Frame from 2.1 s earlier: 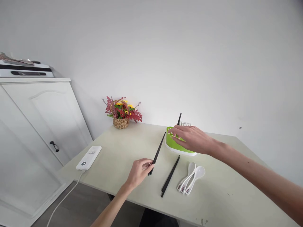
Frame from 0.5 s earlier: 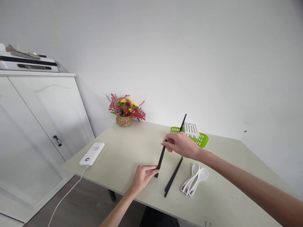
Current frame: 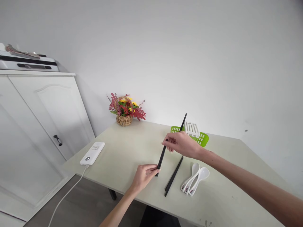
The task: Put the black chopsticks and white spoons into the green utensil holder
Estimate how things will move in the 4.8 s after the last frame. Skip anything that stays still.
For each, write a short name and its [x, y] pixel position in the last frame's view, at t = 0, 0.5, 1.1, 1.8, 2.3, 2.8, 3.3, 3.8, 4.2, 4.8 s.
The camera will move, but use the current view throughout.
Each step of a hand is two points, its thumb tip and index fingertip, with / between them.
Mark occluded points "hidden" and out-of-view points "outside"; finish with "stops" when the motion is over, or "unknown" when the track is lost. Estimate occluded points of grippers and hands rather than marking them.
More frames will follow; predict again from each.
pair of black chopsticks: [161, 157] [161, 157] [161, 156] [182, 114] [179, 125] [183, 124] stops
pair of black chopsticks: [174, 177] [174, 177] [174, 177] [174, 177] [174, 177] [174, 177] [174, 177] [174, 165] [179, 156] [175, 161]
left hand: [160, 170]/[161, 171] [160, 170]/[161, 170] [160, 170]/[160, 171] [159, 170]/[161, 176] [159, 169]/[160, 175] [160, 167]/[161, 174] [177, 175]/[171, 173] [169, 172]/[169, 176] [179, 166]/[178, 167] [175, 173]/[174, 172]
right hand: [163, 143]/[166, 147] [161, 143]/[167, 149] [161, 145]/[166, 148] [188, 102]/[193, 108] [181, 112]/[185, 116] [183, 114]/[185, 116] [201, 139]/[200, 144] [208, 151]/[206, 156] [193, 148]/[189, 139] [177, 150]/[182, 157]

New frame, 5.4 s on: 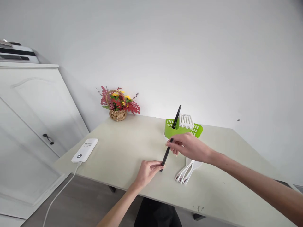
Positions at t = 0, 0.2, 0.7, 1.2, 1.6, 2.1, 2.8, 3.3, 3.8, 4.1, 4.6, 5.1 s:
pair of black chopsticks: [166, 154] [165, 153] [186, 103] [173, 118] [172, 116] hidden hidden hidden hidden hidden hidden hidden
white spoon: [192, 170] [192, 170] [192, 170] [192, 170] [192, 170] [192, 170] [192, 170] [203, 128] [177, 116] [174, 123] [175, 127] [175, 127]
left hand: [165, 167]/[166, 165] [164, 166]/[165, 164] [160, 162]/[162, 165] [160, 163]/[161, 167] [160, 162]/[162, 167] [162, 163]/[163, 168] stops
right hand: [166, 143]/[173, 152] [167, 141]/[171, 149] [194, 91]/[196, 97] [173, 108]/[175, 112] [179, 109]/[180, 109] [199, 151]/[195, 149] [193, 160]/[197, 163] [216, 120]/[218, 124] [184, 112]/[182, 112] [180, 122]/[176, 124] [177, 125]/[176, 126] [194, 145]/[192, 145]

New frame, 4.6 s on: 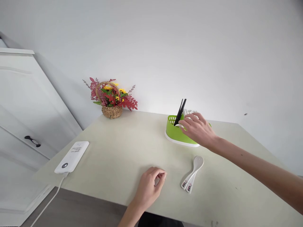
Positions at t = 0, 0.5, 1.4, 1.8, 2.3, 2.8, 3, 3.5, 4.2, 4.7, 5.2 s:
white spoon: [194, 173] [194, 173] [196, 170] [195, 170] [193, 169] [189, 166] [187, 166] [186, 166] [192, 147] [178, 111] [170, 123]
white spoon: [190, 175] [190, 175] [190, 175] [190, 175] [190, 175] [186, 169] [184, 168] [181, 163] [167, 156] [165, 159] [164, 160]
left hand: [165, 175]/[168, 179] [166, 174]/[168, 179] [167, 174]/[169, 179] [167, 174]/[169, 179] [167, 174]/[169, 179] [184, 180]/[180, 180] [184, 178]/[180, 180] [178, 170]/[176, 173] [162, 165]/[161, 168] [157, 168]/[158, 170] [157, 170]/[158, 172]
right hand: [184, 124]/[182, 125] [204, 147]/[201, 147] [198, 156]/[198, 159] [197, 155]/[196, 158] [194, 155]/[201, 160] [193, 154]/[199, 159] [192, 154]/[197, 157] [189, 152]/[193, 158] [200, 135]/[200, 140] [184, 105]/[185, 105] [176, 123]/[174, 125]

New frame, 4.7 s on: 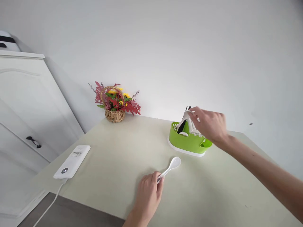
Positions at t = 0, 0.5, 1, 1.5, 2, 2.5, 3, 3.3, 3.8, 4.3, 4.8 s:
white spoon: [184, 134] [184, 134] [184, 134] [184, 134] [184, 134] [184, 134] [184, 134] [184, 134] [188, 130] [225, 130] [229, 133]
white spoon: [184, 119] [175, 130] [176, 131] [176, 131] [176, 131] [176, 131] [176, 131] [176, 131] [181, 127] [216, 127] [220, 129]
white spoon: [169, 169] [168, 170] [166, 164] [155, 158] [178, 114] [172, 126] [176, 129] [176, 129] [180, 123] [212, 123] [213, 125]
green utensil holder: [189, 141] [189, 141] [189, 141] [189, 141] [189, 141] [189, 141] [189, 141] [189, 141] [197, 137] [228, 135] [230, 138]
left hand: [161, 178]/[161, 180] [161, 180]/[162, 183] [153, 172]/[157, 179] [145, 173]/[151, 173] [154, 176]/[154, 171] [155, 178]/[157, 178] [156, 178]/[157, 179] [158, 175]/[157, 175] [160, 172]/[157, 170] [161, 171]/[157, 169] [165, 176]/[160, 174]
right hand: [191, 113]/[191, 113] [181, 131]/[179, 132] [178, 143]/[174, 143] [152, 145]/[157, 146] [175, 108]/[178, 104] [169, 127]/[169, 125] [179, 128]/[178, 121] [207, 142]/[208, 133] [212, 143]/[212, 148] [243, 145]/[242, 140] [214, 173]/[215, 163]

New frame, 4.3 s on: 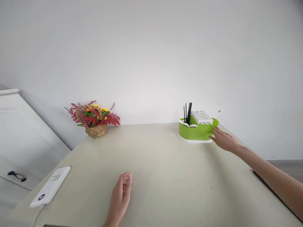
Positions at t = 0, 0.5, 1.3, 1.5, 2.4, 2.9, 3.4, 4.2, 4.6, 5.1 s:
left hand: [131, 179]/[132, 177] [132, 182]/[132, 182] [129, 186]/[132, 190] [129, 187]/[132, 192] [129, 188]/[132, 193] [130, 188]/[133, 192] [130, 188]/[133, 192] [129, 188]/[132, 192] [129, 186]/[132, 191] [131, 185]/[133, 189]
right hand: [210, 136]/[210, 131] [186, 168]/[189, 158] [185, 182]/[186, 167] [185, 183]/[187, 168] [187, 185]/[188, 170] [189, 187]/[189, 170] [189, 187]/[189, 171] [187, 185]/[188, 170] [196, 156]/[200, 145] [201, 140]/[206, 130]

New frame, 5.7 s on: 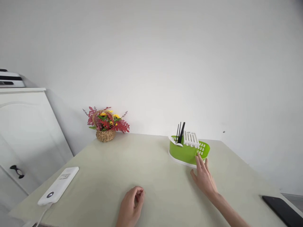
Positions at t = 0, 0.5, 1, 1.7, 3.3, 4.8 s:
white spoon: [179, 144] [155, 153] [153, 156] stops
white spoon: [173, 142] [149, 150] [147, 153] stops
white spoon: [170, 138] [146, 146] [144, 148] [144, 148] [144, 148] hidden
green utensil holder: [188, 151] [166, 158] stops
left hand: [145, 191]/[146, 198] [144, 192]/[144, 198] [133, 175]/[134, 179] [162, 132]/[156, 133] unknown
right hand: [194, 169]/[197, 154] [174, 178]/[175, 162] [174, 181]/[174, 164] [177, 181]/[177, 164] [178, 182]/[179, 172] [178, 182]/[177, 174]

